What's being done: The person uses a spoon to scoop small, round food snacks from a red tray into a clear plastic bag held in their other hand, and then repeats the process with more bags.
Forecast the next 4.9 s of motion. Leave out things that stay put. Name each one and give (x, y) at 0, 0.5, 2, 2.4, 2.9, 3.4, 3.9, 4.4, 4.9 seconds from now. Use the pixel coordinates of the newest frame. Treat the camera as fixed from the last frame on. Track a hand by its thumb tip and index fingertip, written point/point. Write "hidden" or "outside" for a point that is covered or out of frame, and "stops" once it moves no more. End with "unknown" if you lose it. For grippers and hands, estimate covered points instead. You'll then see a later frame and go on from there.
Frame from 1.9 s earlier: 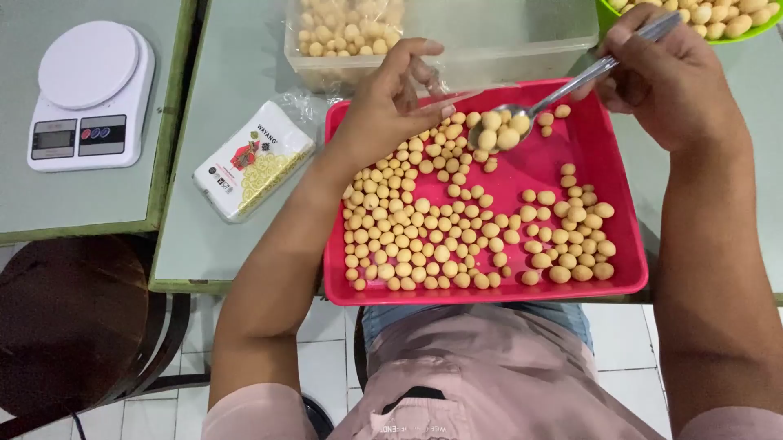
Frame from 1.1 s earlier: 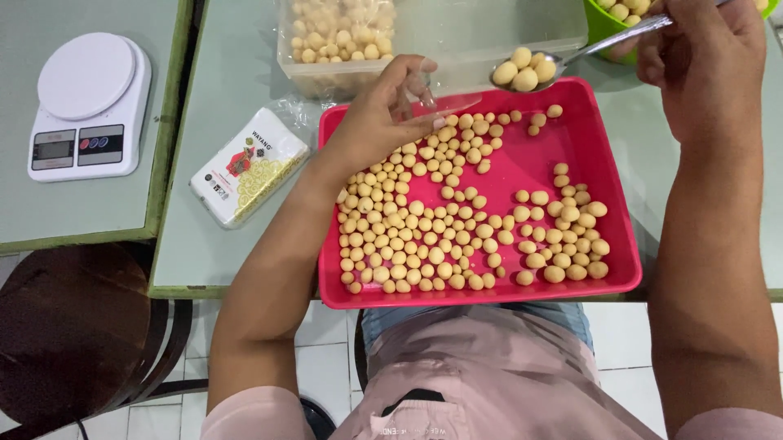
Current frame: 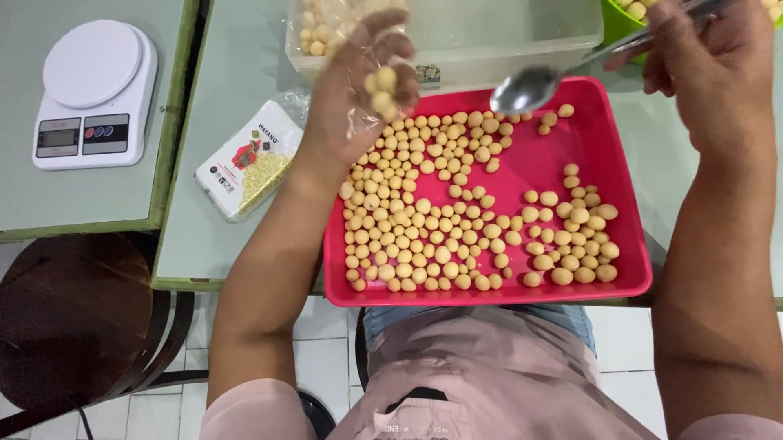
metal spoon: (593, 56) (544, 88) (545, 99) (551, 94) (561, 88) (595, 73) (582, 71) (555, 13) (502, 115)
small clear plastic bag: (379, 88) (380, 82) (381, 100) (386, 99) (389, 99) (407, 109) (454, 130) (406, 122) (399, 109)
left hand: (370, 36)/(403, 18) (354, 40)/(399, 21) (383, 75)/(421, 45) (385, 76)/(422, 46) (390, 77)/(424, 49) (432, 98)/(443, 63) (451, 153)/(473, 124) (416, 97)/(450, 87) (396, 79)/(438, 65)
right hand: (657, 2)/(646, 7) (561, 63)/(573, 62) (598, 54)/(592, 67) (607, 49)/(601, 64) (617, 42)/(617, 57) (684, 9)/(663, 31) (708, 3)/(681, 30) outside/(651, 24) (534, 90)/(522, 97)

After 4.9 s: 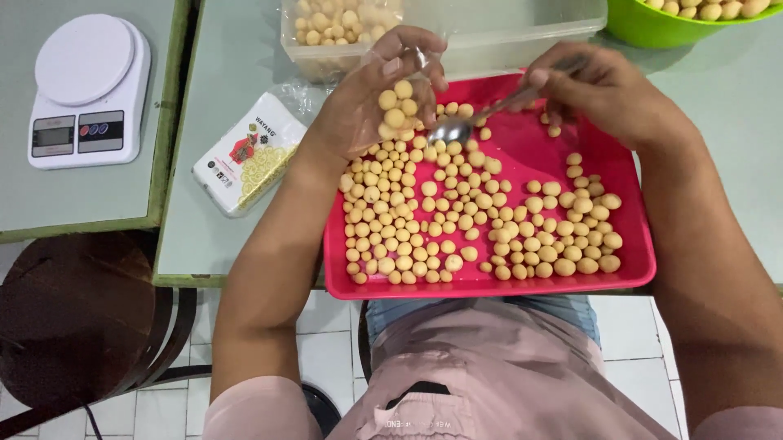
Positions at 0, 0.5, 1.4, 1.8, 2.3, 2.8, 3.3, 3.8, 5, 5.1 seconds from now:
metal spoon: (504, 104) (513, 192) (538, 83) (544, 73) (562, 61) (617, 44) (536, 42) (536, 73) (548, 89) (553, 77)
small clear plastic bag: (399, 98) (400, 101) (401, 101) (398, 100) (404, 105) (443, 118) (424, 123) (377, 81) stops
left hand: (395, 66)/(438, 52) (401, 70)/(441, 56) (404, 75)/(444, 58) (403, 72)/(444, 57) (418, 82)/(447, 65) (451, 128)/(476, 103) (438, 104)/(468, 56) (346, 34)/(406, 17) (360, 48)/(419, 30) (361, 47)/(420, 32)
right hand: (536, 77)/(525, 85) (524, 155)/(528, 182) (589, 36)/(579, 58) (596, 26)/(588, 47) (623, 9)/(623, 32) outside/(686, 5) (627, 19)/(605, 24) (584, 29)/(570, 45) (606, 29)/(587, 55) (613, 20)/(599, 44)

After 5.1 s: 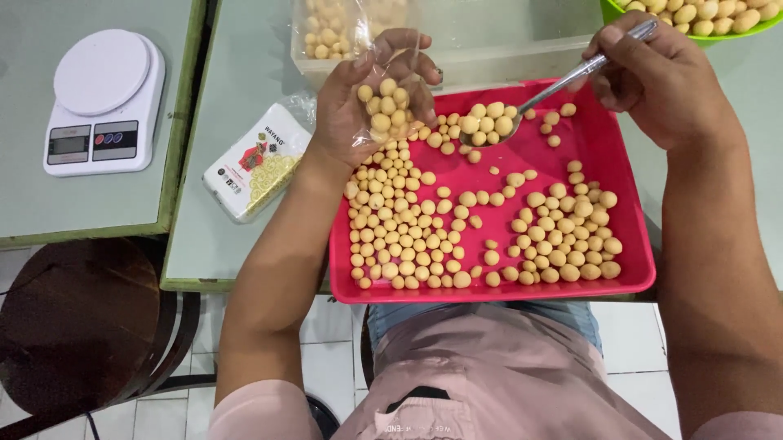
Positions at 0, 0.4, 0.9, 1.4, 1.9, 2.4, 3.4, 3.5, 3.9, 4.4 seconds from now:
metal spoon: (553, 88) (554, 89) (557, 83) (568, 77) (572, 69) (608, 41) (596, 46) (587, 49) (561, 13) (543, 109)
small clear plastic bag: (385, 93) (385, 93) (391, 99) (399, 109) (404, 111) (428, 121) (439, 130) (438, 129) (408, 118) (357, 73)
left hand: (369, 61)/(424, 46) (370, 64)/(422, 47) (397, 88)/(428, 50) (420, 111)/(439, 57) (426, 117)/(447, 63) (439, 142)/(468, 97) (430, 147)/(469, 109) (435, 150)/(472, 85) (404, 132)/(447, 82) (338, 31)/(349, 26)
right hand: (609, 34)/(596, 57) (606, 33)/(595, 57) (615, 28)/(613, 47) (638, 13)/(629, 36) (640, 11)/(632, 32) outside/(701, 8) outside/(660, 4) outside/(646, 19) outside/(638, 6) (585, 74)/(586, 69)

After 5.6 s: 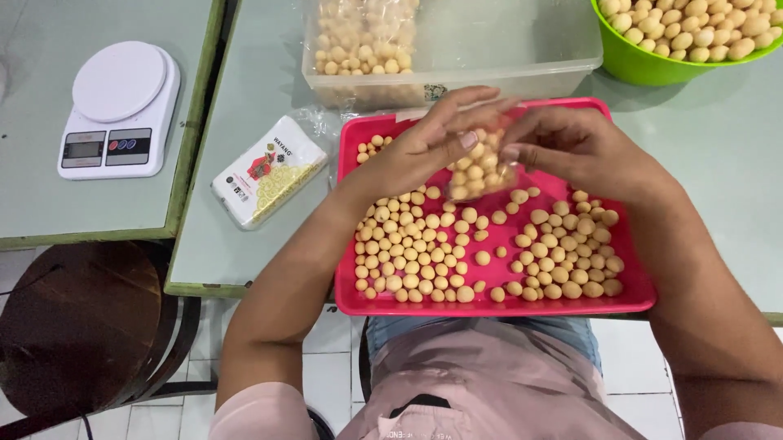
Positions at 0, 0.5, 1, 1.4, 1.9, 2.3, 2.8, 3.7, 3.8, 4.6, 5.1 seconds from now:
small clear plastic bag: (480, 156) (504, 125) (503, 127) (509, 126) (516, 118) (518, 112) (519, 116) (477, 153) (477, 147) (473, 128) (457, 108)
left hand: (471, 136)/(493, 95) (142, 49)/(114, 41) (143, 252)/(148, 257) (191, 240)/(199, 264) (186, 253)/(197, 271) (182, 256)/(182, 268) (461, 182)/(437, 90) (480, 190)/(483, 152) (482, 182)/(485, 144) (475, 162)/(475, 113) (461, 146)/(458, 87)
right hand: (514, 155)/(497, 149) (536, 112)/(536, 110) (534, 109)/(535, 111) (543, 107)/(542, 106) (554, 105)/(551, 104) (555, 93)/(553, 94) (556, 93)/(552, 94) (502, 178)/(494, 157) (507, 173)/(496, 147) (528, 161)/(502, 125) (531, 155)/(516, 142)

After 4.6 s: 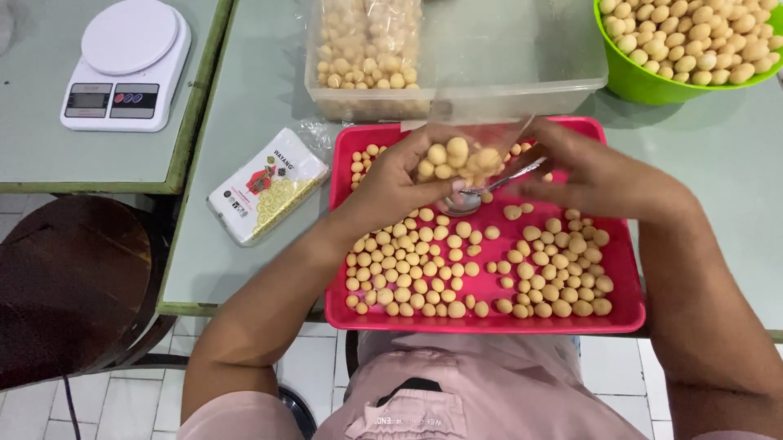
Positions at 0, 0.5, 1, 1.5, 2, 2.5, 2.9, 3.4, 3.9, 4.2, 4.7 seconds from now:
metal spoon: (492, 187) (492, 187) (502, 174) (568, 127) (510, 140) (506, 238) (524, 189) (589, 123) (616, 117) (644, 110) (624, 105)
small clear plastic bag: (462, 156) (447, 138) (437, 136) (435, 132) (434, 135) (437, 138) (440, 138) (444, 141) (449, 149) (468, 163) (471, 171)
left hand: (463, 188)/(465, 142) (449, 176)/(450, 116) (446, 166)/(443, 112) (443, 161)/(437, 106) (444, 164)/(438, 110) (445, 161)/(440, 113) (451, 164)/(443, 121) (455, 164)/(447, 129) (457, 177)/(454, 137) (461, 194)/(468, 155) (466, 207)/(472, 171)
right hand: (517, 188)/(494, 150) (527, 174)/(514, 159) (541, 172)/(534, 170) (611, 84)/(613, 88) (542, 123)/(526, 128) (531, 197)/(515, 212) (573, 128)/(556, 144) (664, 60)/(645, 84) (708, 46)/(682, 67) outside/(746, 47) (770, 22)/(709, 53)

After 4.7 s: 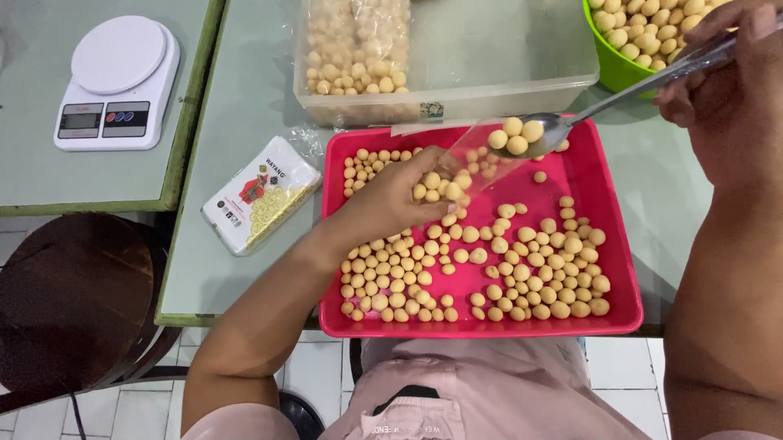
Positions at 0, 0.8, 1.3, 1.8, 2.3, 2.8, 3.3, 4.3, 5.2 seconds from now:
metal spoon: (606, 104) (581, 63) (499, 179) (494, 186) stops
small clear plastic bag: (459, 174) (442, 155) (436, 146) (438, 162) (457, 172) (457, 181) (458, 184) (455, 176) (457, 177)
left hand: (455, 211)/(461, 173) (442, 189)/(446, 143) (437, 172)/(437, 132) (425, 151)/(442, 144) (436, 161)/(466, 130) (453, 183)/(463, 173) (450, 182)/(464, 176) (440, 167)/(453, 160) (437, 156)/(449, 142)
right hand: (755, 12)/(696, 45) (712, 17)/(660, 35) (558, 133)/(566, 139) (576, 145)/(575, 139) (496, 166)/(482, 163) (477, 180)/(470, 171) (472, 194)/(465, 183) (486, 158)/(467, 149) (499, 148)/(478, 134)

